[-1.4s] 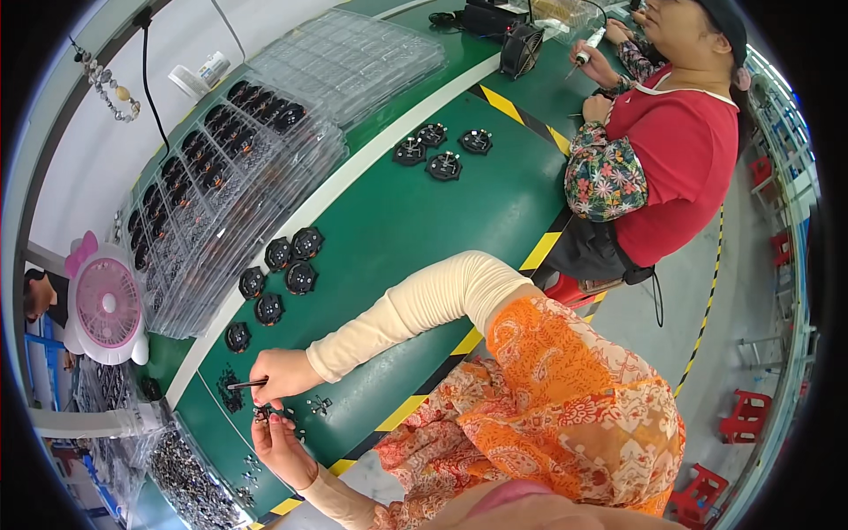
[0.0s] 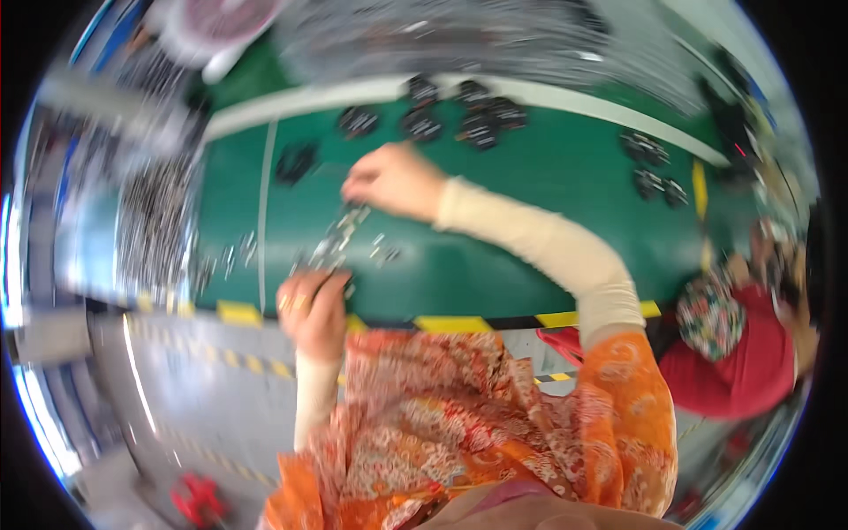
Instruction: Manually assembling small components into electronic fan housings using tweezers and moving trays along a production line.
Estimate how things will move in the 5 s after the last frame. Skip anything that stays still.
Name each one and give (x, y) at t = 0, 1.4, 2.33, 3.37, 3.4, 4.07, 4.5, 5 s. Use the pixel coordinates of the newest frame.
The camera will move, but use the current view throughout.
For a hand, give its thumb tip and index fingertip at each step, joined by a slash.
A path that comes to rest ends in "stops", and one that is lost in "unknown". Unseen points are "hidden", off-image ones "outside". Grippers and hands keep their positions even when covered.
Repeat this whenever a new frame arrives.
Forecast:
metal tweezers with black grip: hidden hidden (407, 199) (374, 202) (373, 198) (373, 182) (377, 201) (336, 214)
small black branched flex cable: hidden (338, 228) (332, 244) (350, 252) stops
left hand: (333, 284)/(339, 275) (347, 260)/(333, 237) (330, 290)/(308, 270) (356, 281)/(347, 262) stops
right hand: (348, 193)/(349, 187) (362, 197)/(352, 187) (393, 175)/(376, 199) (370, 205)/(348, 201) (369, 203)/(348, 198) (371, 187)/(351, 180) (372, 202)/(349, 201) (330, 224)/(312, 216)

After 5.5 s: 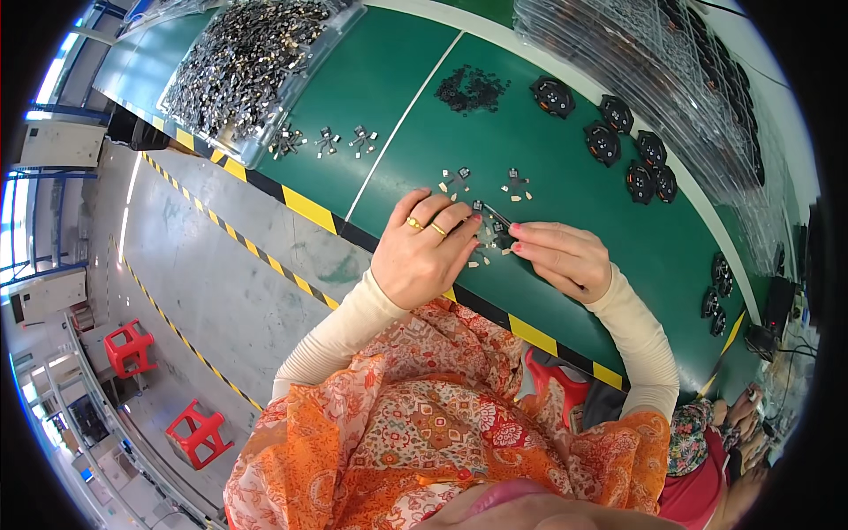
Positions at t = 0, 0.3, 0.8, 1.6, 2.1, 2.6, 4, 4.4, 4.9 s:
metal tweezers with black grip: (514, 229) (510, 231) (527, 234) (546, 152) (489, 201) (488, 199) (489, 193) (489, 194) (513, 206)
left hand: (466, 243)/(477, 220) (465, 242)/(476, 223) (464, 242)/(472, 225) (449, 224)/(457, 195) stops
right hand: (534, 257)/(517, 242) (526, 258)/(508, 244) (534, 245)/(518, 233) (541, 153)/(529, 132) (509, 231)/(490, 214) (509, 231)/(491, 211) (514, 218)/(493, 203) (511, 224)/(493, 207) (509, 214)/(496, 200)

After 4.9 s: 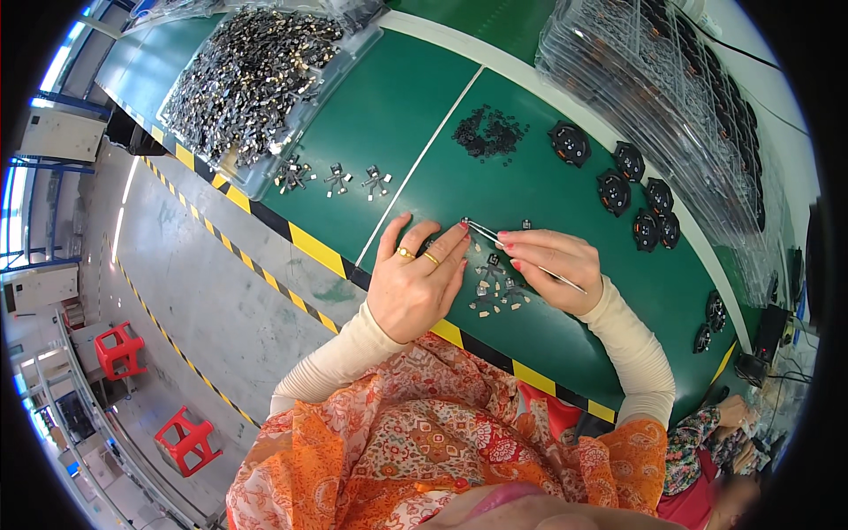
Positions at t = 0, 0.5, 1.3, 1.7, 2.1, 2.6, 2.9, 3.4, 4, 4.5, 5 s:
metal tweezers with black grip: (523, 256) (504, 244) (517, 252) (524, 256) (511, 249) (522, 256) (518, 257) (529, 255) (498, 251) (527, 252) (538, 211)
right hand: (519, 263)/(508, 250) (522, 271)/(506, 256) (521, 267)/(508, 252) (521, 264)/(510, 249) (520, 266)/(505, 252) (520, 266)/(506, 250) (519, 262)/(508, 248) (520, 262)/(507, 246) (515, 270)/(500, 257) (517, 255)/(505, 240) (530, 206)/(515, 195)

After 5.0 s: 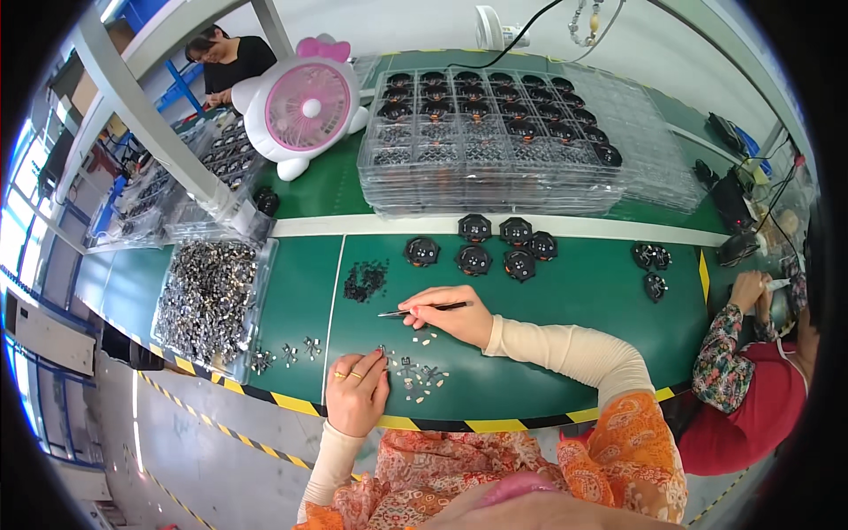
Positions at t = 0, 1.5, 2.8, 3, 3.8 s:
right hand: (416, 310)/(402, 309) (411, 312)/(399, 313) (415, 311)/(401, 311) (415, 311)/(402, 311) (395, 308)/(387, 309)

